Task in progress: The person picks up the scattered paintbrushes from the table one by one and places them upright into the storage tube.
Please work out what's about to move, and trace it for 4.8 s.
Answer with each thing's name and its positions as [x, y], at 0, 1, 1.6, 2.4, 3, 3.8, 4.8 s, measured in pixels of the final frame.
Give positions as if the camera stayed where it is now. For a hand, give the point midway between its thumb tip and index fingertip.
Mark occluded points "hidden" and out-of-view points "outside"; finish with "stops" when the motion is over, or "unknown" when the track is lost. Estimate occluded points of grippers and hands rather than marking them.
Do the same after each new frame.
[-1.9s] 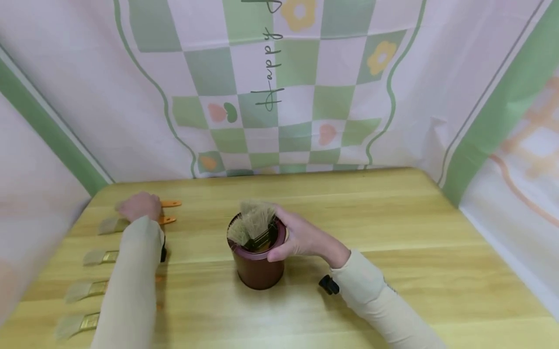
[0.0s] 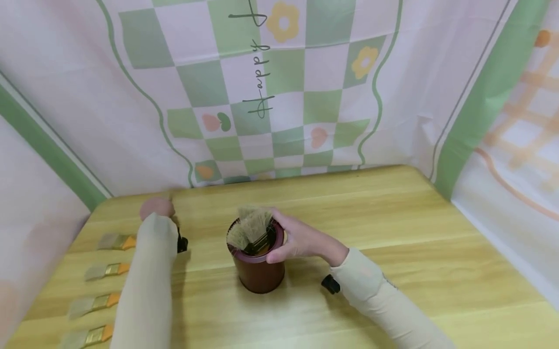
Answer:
small orange-handled paintbrush: hidden [202, 181] [209, 174] [216, 179] [222, 184] [246, 196] hidden
left hand: [178, 211] [218, 191] [226, 183] [235, 191] [244, 200] [263, 210] [202, 206]

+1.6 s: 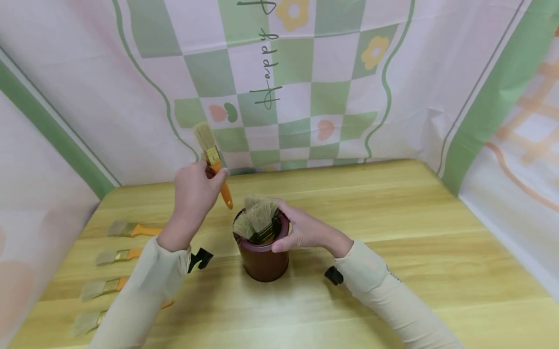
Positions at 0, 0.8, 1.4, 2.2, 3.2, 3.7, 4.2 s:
small orange-handled paintbrush: [216, 166] [223, 170] [230, 175] [253, 187] hidden hidden hidden
left hand: [233, 174] [242, 182] [252, 191] [270, 202] [209, 197] [144, 224] unknown

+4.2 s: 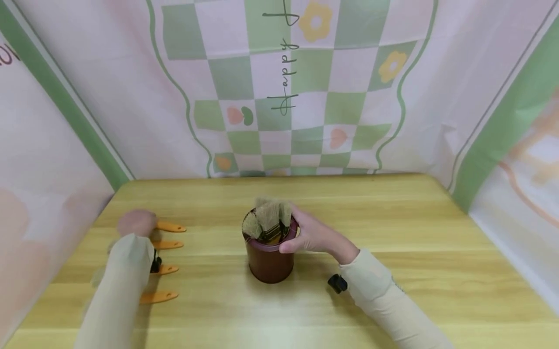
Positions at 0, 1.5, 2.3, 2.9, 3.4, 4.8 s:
wide orange-handled paintbrush: hidden [152, 228] [156, 196] [164, 183] [176, 174] [218, 145]

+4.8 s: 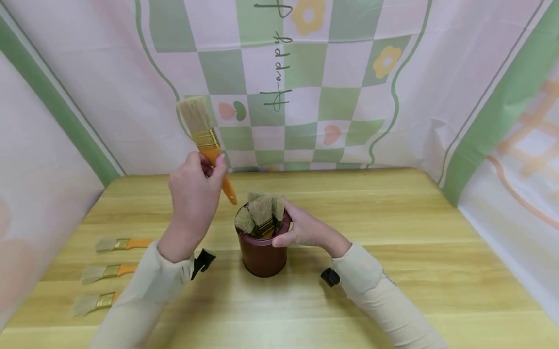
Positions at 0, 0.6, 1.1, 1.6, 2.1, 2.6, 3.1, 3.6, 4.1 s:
wide orange-handled paintbrush: [211, 151] [246, 163] [260, 175] [268, 193] hidden hidden hidden hidden hidden
orange-handled paintbrush: [134, 243] [134, 243] [134, 243] [134, 243] [134, 243] [134, 243] [134, 243] [122, 248] [125, 249]
left hand: [230, 163] [262, 179] [273, 189] [278, 200] [223, 190] [144, 229] [133, 238] [144, 240] [154, 241]

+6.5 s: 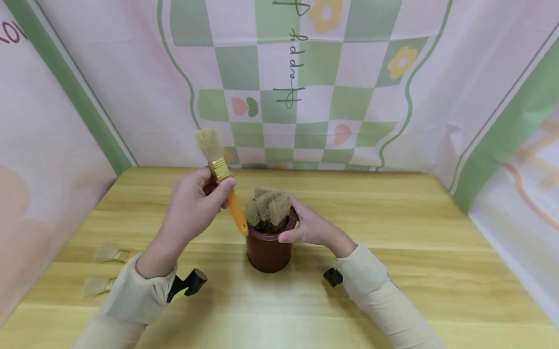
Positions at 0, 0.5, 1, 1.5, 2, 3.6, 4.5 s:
orange-handled paintbrush: [224, 181] [251, 183] [255, 187] hidden hidden hidden hidden
orange-handled paintbrush: [130, 257] [130, 257] [130, 257] [130, 257] [130, 257] hidden [183, 191]
left hand: [246, 183] [271, 186] [273, 194] [267, 193] [182, 242] unknown

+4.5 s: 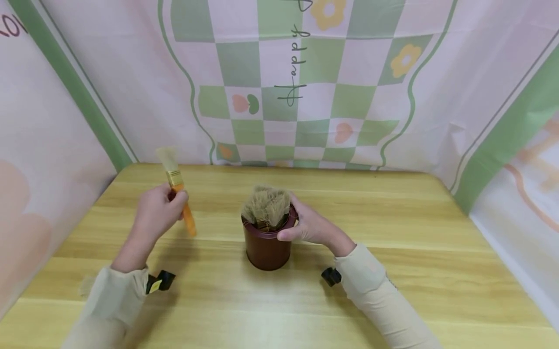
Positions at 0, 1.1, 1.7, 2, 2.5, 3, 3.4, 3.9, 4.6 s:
orange-handled paintbrush: [180, 192] [235, 181] [244, 190] [247, 195] [253, 201] [255, 208] [257, 208] [256, 211] [263, 224]
left hand: [194, 199] [260, 196] [268, 203] [271, 204] [273, 207] [270, 218] [272, 208] stops

